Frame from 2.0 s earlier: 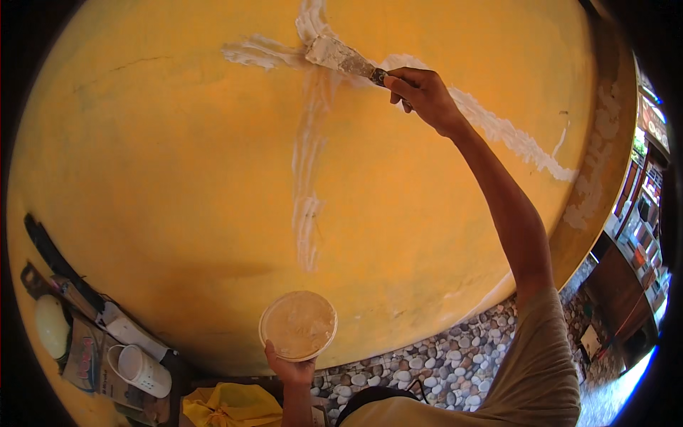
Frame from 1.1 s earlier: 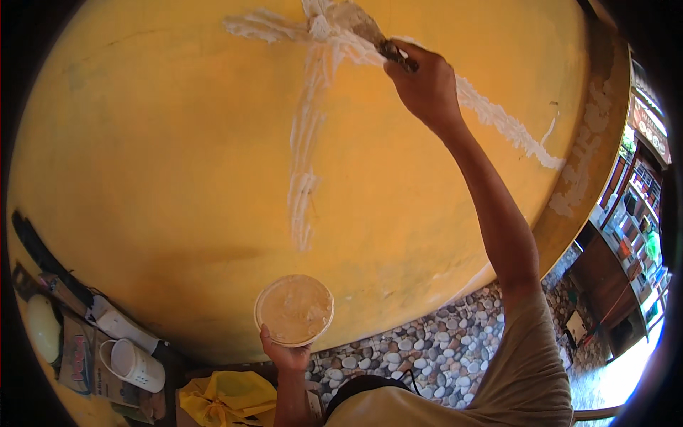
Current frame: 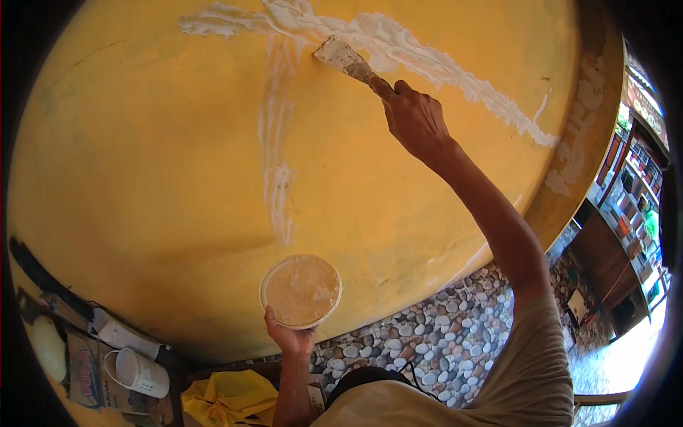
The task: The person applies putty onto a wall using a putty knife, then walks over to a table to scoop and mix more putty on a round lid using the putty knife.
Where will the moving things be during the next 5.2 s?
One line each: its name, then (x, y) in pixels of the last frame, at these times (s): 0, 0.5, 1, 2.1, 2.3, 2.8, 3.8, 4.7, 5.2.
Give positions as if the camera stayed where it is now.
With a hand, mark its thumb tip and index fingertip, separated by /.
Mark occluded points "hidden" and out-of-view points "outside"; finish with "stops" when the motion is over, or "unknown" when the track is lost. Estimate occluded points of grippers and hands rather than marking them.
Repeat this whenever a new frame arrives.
putty knife with dark handle: (359, 69) (387, 67) (345, 84) (343, 84) (382, 75) (397, 241) (404, 304) (425, 309) (425, 294)
round lid smeared with putty: (301, 291) (307, 297) (294, 302) (302, 300) (312, 295) (325, 284) (353, 279) (346, 283) (336, 285)
left hand: (267, 307)/(285, 288) (274, 311)/(293, 292) (261, 317)/(280, 298) (270, 312)/(289, 295) (274, 308)/(292, 292) (295, 290)/(309, 280) (329, 295)/(340, 277) (325, 302)/(334, 283) (309, 306)/(319, 286)
right hand: (393, 104)/(379, 81) (398, 94)/(391, 82) (354, 129)/(355, 99) (362, 111)/(358, 103) (377, 97)/(373, 90) (405, 269)/(395, 250) (413, 330)/(417, 313) (433, 320)/(418, 320) (436, 301)/(425, 311)

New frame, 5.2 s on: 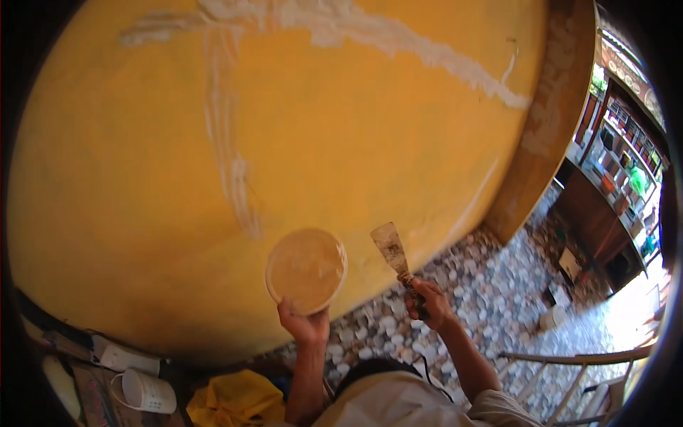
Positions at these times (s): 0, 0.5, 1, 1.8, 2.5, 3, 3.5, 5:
putty knife with dark handle: (401, 269) (312, 18) (286, 35) outside outside (317, 13) (310, 41) outside
round lid smeared with putty: (306, 271) (261, 309) (249, 319) (255, 312) (261, 303) (261, 304) (262, 305) (256, 299)
left hand: (282, 297)/(290, 274) (244, 336)/(250, 313) (236, 346)/(241, 322) (242, 340)/(246, 316) (247, 330)/(252, 307) (249, 332)/(252, 308) (250, 331)/(253, 306) (243, 328)/(247, 303)
right hand: (414, 276)/(404, 287) (329, 50)/(328, 33) (317, 59)/(303, 41) (292, 6)/outside outside (354, 35)/(337, 19) (343, 65)/(329, 47) (284, 17)/(268, 0)

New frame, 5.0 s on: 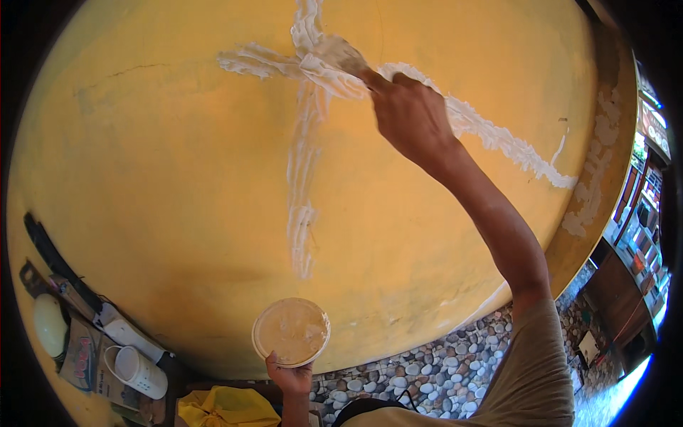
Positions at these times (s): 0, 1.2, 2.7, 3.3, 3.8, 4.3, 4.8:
putty knife with dark handle: (355, 65) (349, 118) (398, 120) (406, 88) (404, 74) (395, 102) (399, 87)
round lid smeared with putty: (290, 332) (289, 334) (297, 330) (325, 327) (332, 321) (323, 318) (323, 314)
left hand: (271, 353)/(280, 332) (270, 352)/(281, 333) (276, 346)/(289, 328) (311, 351)/(315, 329) (315, 343)/(319, 322) (300, 337)/(312, 318) (301, 330)/(315, 313)
right hand: (380, 97)/(368, 76) (371, 143)/(365, 129) (418, 149)/(415, 136) (432, 124)/(424, 103) (412, 109)/(412, 104) (400, 136)/(398, 116) (404, 117)/(401, 103)

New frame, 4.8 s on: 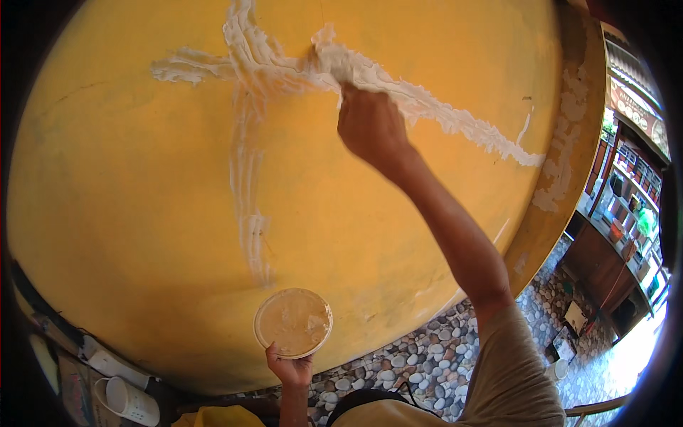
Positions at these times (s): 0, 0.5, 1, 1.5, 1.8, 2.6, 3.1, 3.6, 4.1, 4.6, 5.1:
putty knife with dark handle: (343, 75) (343, 23) (353, 7) (337, 102) outside outside (338, 27) outside (332, 77) outside (355, 50)
right hand: (350, 107)/(347, 92) (352, 56)/(349, 40) (363, 33)/(357, 26) (356, 123)/(350, 111) (359, 1)/outside outside (359, 53)/(351, 45) outside (353, 95)/(348, 92) (347, 7)/(346, 8) (368, 79)/(360, 71)

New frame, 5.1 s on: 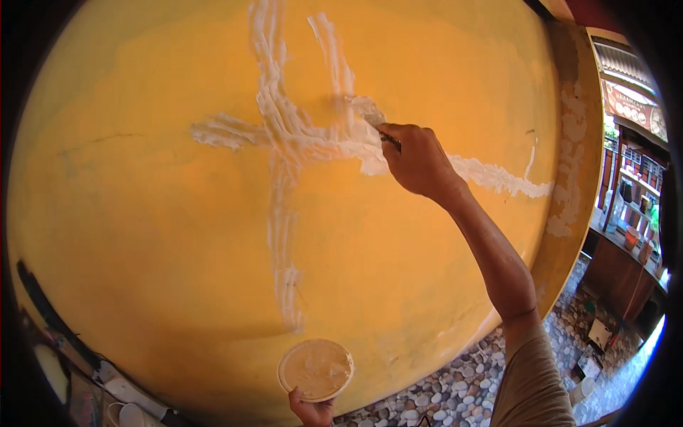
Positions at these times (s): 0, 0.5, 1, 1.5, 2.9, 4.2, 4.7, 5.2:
putty knife with dark handle: (376, 120) (332, 55) outside outside (295, 31) outside (295, 4) (316, 3)
round lid smeared with putty: (316, 370) (304, 372) (289, 371) (285, 370) (286, 377) (293, 374) (288, 374) (294, 371)
left hand: (295, 388)/(306, 370) (286, 390)/(297, 375) (272, 391)/(282, 376) (269, 387)/(279, 374) (270, 394)/(279, 379) (275, 393)/(286, 379) (272, 393)/(281, 374) (276, 389)/(286, 375)
right hand: (389, 147)/(381, 138) (348, 81)/(342, 68) (290, 19)/(287, 12) outside (307, 33)/(303, 32) outside (289, 7)/(300, 13) (316, 20)/(316, 17)

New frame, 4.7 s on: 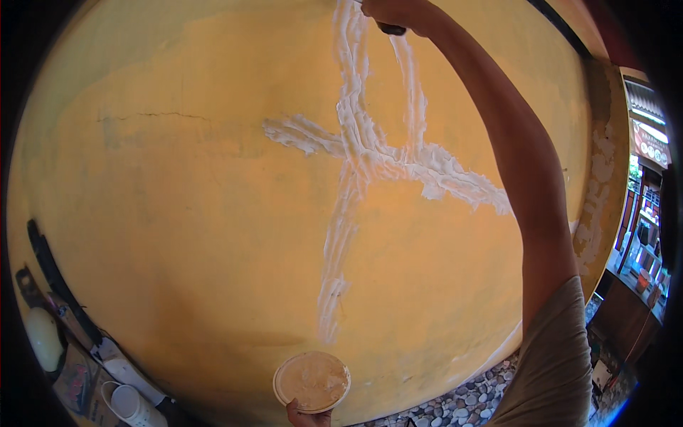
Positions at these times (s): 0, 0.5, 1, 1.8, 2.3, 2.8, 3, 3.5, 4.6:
putty knife with dark handle: (382, 21) (405, 26) (421, 29) (377, 284) (365, 387) outside outside hidden hidden
round lid smeared with putty: (312, 382) (317, 380) (317, 378) (307, 388) outside outside hidden hidden hidden
left hand: (294, 400)/(303, 382) (297, 396)/(308, 383) (297, 393)/(308, 381) (293, 408)/(298, 390) outside unknown
right hand: (375, 23)/(386, 31) (405, 43)/(400, 38) (425, 40)/(421, 35) (402, 294)/(393, 280) (385, 383)/(372, 382) outside outside outside unknown

